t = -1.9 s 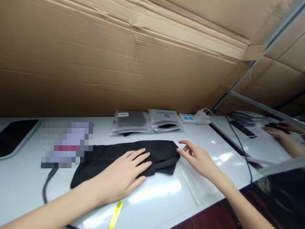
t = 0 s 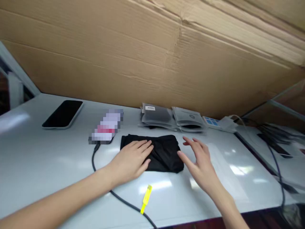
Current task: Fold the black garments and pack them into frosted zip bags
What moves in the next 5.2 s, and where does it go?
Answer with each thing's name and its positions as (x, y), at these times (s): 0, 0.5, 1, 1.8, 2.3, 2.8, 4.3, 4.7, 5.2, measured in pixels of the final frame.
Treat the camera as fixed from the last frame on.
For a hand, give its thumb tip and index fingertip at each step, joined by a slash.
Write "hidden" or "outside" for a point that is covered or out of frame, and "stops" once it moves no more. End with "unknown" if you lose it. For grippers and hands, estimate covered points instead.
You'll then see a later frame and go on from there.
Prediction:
black garment: (155, 153) (161, 157) (154, 154) (156, 148) (159, 148) (154, 155) (141, 204) (135, 211) (136, 206)
frosted zip bag with logo: (218, 167) (218, 167) (218, 167) (218, 167) (218, 167) (218, 167) (184, 160) (165, 162) (171, 149)
left hand: (149, 159)/(154, 147) (152, 160)/(156, 148) (140, 143)/(141, 141) (152, 148)/(145, 132) (153, 153)/(143, 131) (154, 151)/(154, 139) (155, 184)/(162, 177) (152, 183)/(156, 190) (153, 169)/(158, 168)
right hand: (178, 153)/(178, 140) (175, 155)/(181, 141) (165, 161)/(167, 137) (162, 150)/(171, 136) (163, 148)/(169, 133) (155, 159)/(171, 136) (162, 171)/(163, 176) (153, 173)/(152, 183) (149, 182)/(145, 176)

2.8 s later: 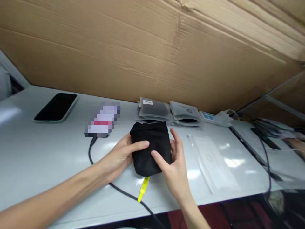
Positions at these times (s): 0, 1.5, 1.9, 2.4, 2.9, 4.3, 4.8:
black garment: (151, 148) (138, 193) (132, 199) (133, 194) (141, 176) (134, 157) (138, 153)
frosted zip bag with logo: (213, 163) (175, 154) (158, 156) (164, 143) (165, 137) (157, 143) (157, 147)
left hand: (151, 143)/(152, 132) (152, 174)/(159, 168) (149, 174)/(152, 180) (150, 160)/(155, 159) (149, 149)/(153, 142) (141, 134)/(149, 140) (144, 133)/(152, 146)
right hand: (152, 151)/(168, 129) (159, 162)/(160, 167) (150, 164)/(149, 173) (146, 172)/(142, 167) (185, 169)/(178, 182) (154, 175)/(150, 190) unknown

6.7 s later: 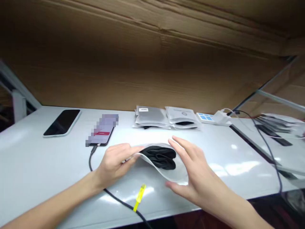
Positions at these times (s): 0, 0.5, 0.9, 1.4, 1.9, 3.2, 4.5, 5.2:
black garment: (160, 156) (159, 146) hidden hidden hidden hidden hidden hidden
frosted zip bag with logo: (162, 162) (162, 144) (182, 105) (179, 112) stops
black garment: hidden hidden hidden hidden hidden (144, 156) (157, 158) (157, 152)
frosted zip bag with barcode label: (151, 116) (151, 116) (151, 116) (151, 116) (150, 114) (141, 163) (204, 158) (204, 158)
left hand: (137, 154)/(146, 149) (120, 151)/(129, 137) (133, 146)/(141, 149) (139, 149)/(142, 153) (140, 148)/(142, 153) (142, 152)/(144, 153) (132, 140)/(122, 148) (125, 161)/(131, 153)
right hand: (170, 178)/(170, 142) (182, 140)/(178, 142) (194, 114)/(191, 115) (174, 120)/(170, 115) (160, 122)/(159, 122) (159, 155)/(163, 167) (186, 157)/(191, 151) (206, 149)/(211, 146)

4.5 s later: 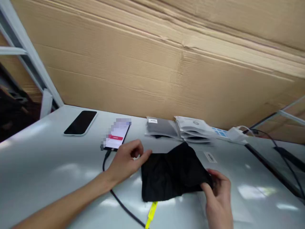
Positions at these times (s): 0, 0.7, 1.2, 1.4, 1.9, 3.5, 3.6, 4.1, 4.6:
black garment: (174, 173) (171, 165) (171, 163) (174, 164) (163, 174) (170, 171) (170, 169) (174, 165) (168, 160)
left hand: (150, 150)/(140, 157) (139, 170)/(145, 163) (142, 156)/(144, 158) (139, 176)/(147, 181) (138, 161)/(140, 158) (126, 183)/(131, 183) (128, 176)/(130, 176) (155, 172)/(162, 166) (179, 187)/(186, 175)
right hand: (203, 175)/(209, 170) (225, 169)/(229, 166) (221, 187)/(222, 194) (223, 184)/(222, 186) (199, 176)/(192, 170) (202, 199)/(193, 199) (196, 190)/(191, 189) (218, 167)/(216, 160) (208, 161)/(213, 147)

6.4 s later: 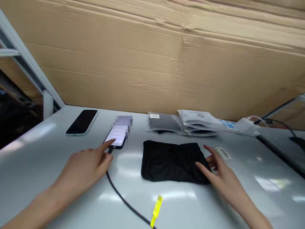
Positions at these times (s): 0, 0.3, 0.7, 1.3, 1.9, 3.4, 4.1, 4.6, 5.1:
black garment: (174, 162) (174, 162) (174, 162) (174, 163) (174, 162) (167, 160) (166, 165) (167, 166) (176, 195)
frosted zip bag with barcode label: (231, 175) (231, 175) (231, 175) (231, 175) (231, 175) (231, 175) (231, 175) (235, 173) (206, 161)
left hand: (108, 153)/(113, 143) (104, 151)/(111, 140) (111, 152)/(117, 141) (108, 150)/(112, 141) (134, 165)/(143, 155) (164, 166)/(158, 145) (156, 159)/(153, 142) (171, 155)/(168, 147) (182, 174)/(188, 169)
right hand: (199, 160)/(202, 147) (198, 160)/(200, 146) (198, 160)/(201, 147) (198, 160)/(200, 147) (198, 159)/(202, 146) (166, 184)/(161, 166) (209, 167)/(212, 160) (216, 168)/(219, 178) (200, 176)/(201, 183)

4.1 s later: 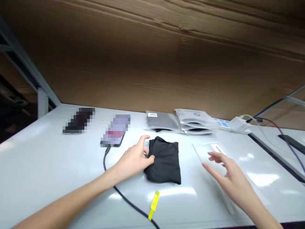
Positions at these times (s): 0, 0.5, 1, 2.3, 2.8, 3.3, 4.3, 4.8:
black garment: (163, 161) (165, 162) (172, 187) (168, 185) (162, 167) (165, 160) (192, 163) (207, 164)
frosted zip bag with barcode label: (224, 169) (227, 166) (201, 156) (184, 160) (182, 155) (181, 151) (208, 159) (224, 164)
left hand: (153, 155)/(151, 139) (167, 151)/(165, 144) (178, 168)/(184, 164) (183, 166)/(181, 154) (168, 144)/(167, 144) (173, 150)/(163, 137) (184, 177)/(182, 157) (184, 155)/(189, 157)
right hand: (204, 162)/(206, 156) (210, 163)/(213, 172) (195, 170)/(196, 176) unknown

